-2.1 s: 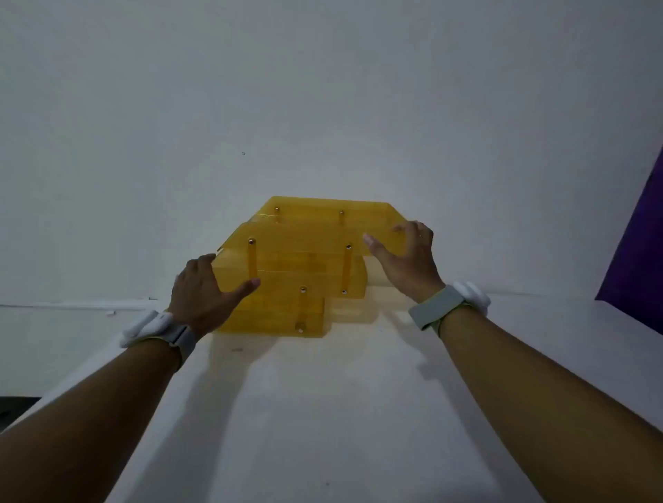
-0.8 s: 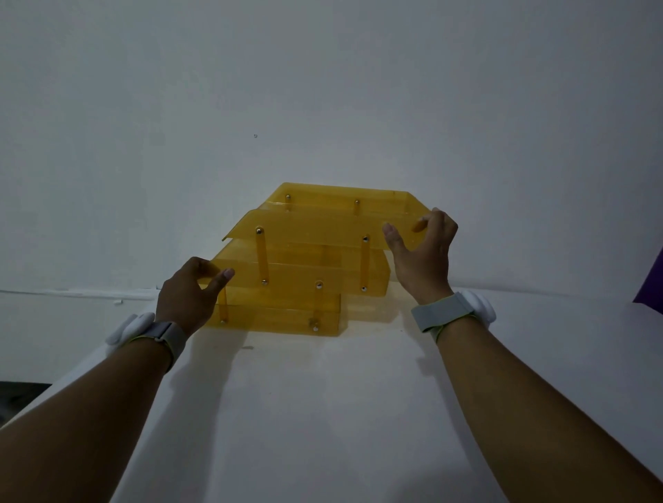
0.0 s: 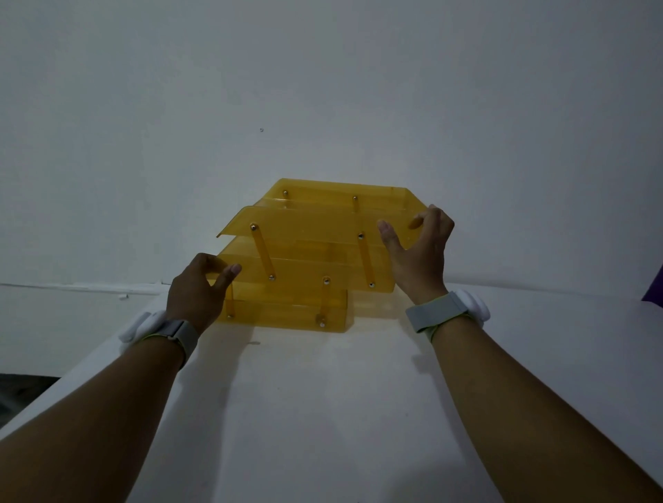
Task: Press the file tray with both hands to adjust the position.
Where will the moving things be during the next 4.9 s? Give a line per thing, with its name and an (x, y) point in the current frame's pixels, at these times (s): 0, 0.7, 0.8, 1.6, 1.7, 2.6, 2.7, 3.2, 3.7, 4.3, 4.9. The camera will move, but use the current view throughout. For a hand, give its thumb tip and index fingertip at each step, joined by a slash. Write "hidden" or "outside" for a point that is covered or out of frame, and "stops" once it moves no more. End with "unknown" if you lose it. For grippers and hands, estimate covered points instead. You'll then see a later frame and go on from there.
yellow three-tier plastic file tray: (315, 252) (308, 254) (308, 254) (298, 259) (297, 260) (296, 261) (297, 260) (295, 261) stops
left hand: (237, 262)/(222, 264) (237, 262)/(222, 265) (237, 263)/(220, 265) (236, 264)/(217, 267) (236, 264)/(217, 267) (207, 318)/(183, 291) (207, 318)/(178, 294) (212, 324)/(178, 297) stops
right hand: (381, 222)/(411, 222) (368, 226)/(397, 226) (367, 226)/(397, 226) (354, 239)/(382, 237) (351, 241)/(379, 240) (351, 244)/(379, 242) (352, 244)/(380, 243) (351, 244)/(379, 242) stops

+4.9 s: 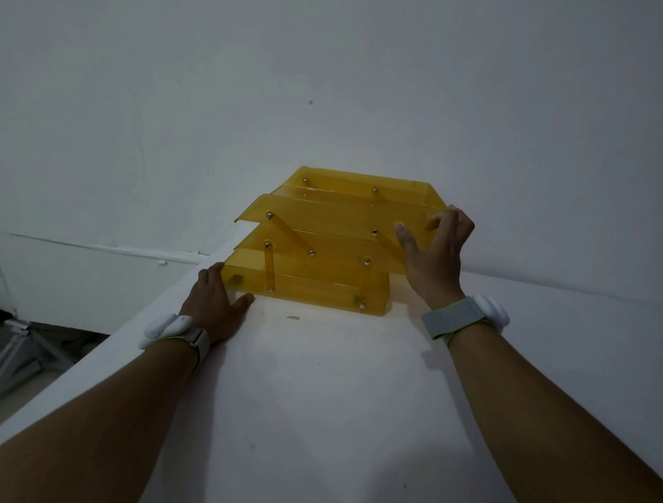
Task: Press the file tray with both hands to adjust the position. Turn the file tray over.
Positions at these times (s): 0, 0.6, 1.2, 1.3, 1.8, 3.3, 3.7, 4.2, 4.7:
yellow three-tier plastic file tray: (339, 238) (332, 239) (315, 243) (315, 243) (313, 243) (343, 254) (356, 258) (364, 271) (377, 278)
left hand: (254, 293)/(221, 265) (253, 293)/(220, 267) (253, 292)/(217, 268) (253, 293)/(216, 269) (252, 291)/(214, 276) (263, 297)/(254, 295) (257, 270)/(250, 277) (315, 257)/(308, 250) (352, 265)/(341, 238)
right hand: (401, 223)/(430, 223) (390, 224)/(420, 223) (370, 230)/(398, 229) (368, 230)/(396, 229) (365, 231)/(393, 231) (408, 252)/(435, 246) (366, 262)/(384, 241) (391, 237)/(414, 255) (403, 248)/(426, 235)

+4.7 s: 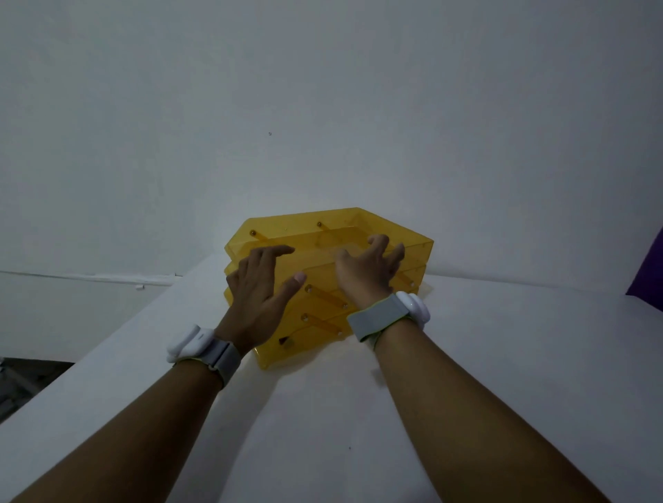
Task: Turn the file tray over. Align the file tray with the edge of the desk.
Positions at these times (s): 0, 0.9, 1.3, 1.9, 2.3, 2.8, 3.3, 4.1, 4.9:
yellow three-tier plastic file tray: (324, 280) (355, 310) (371, 315) (387, 322) (394, 316) (397, 305) (397, 297) (394, 287) (393, 280)
left hand: (297, 269)/(292, 248) (291, 251)/(277, 252) (317, 268)/(294, 242) (321, 283)/(327, 265) (327, 276)/(335, 268) (338, 269)/(342, 266) (348, 268)/(343, 264) (348, 262)/(345, 259) (351, 255)/(348, 255)
right hand: (346, 253)/(366, 241) (433, 271)/(435, 253) (456, 281)/(445, 283) (487, 300)/(473, 279) (487, 292)/(474, 273) (482, 280)/(470, 265) (478, 274)/(467, 261) (467, 267)/(461, 253) (462, 260)/(457, 248)

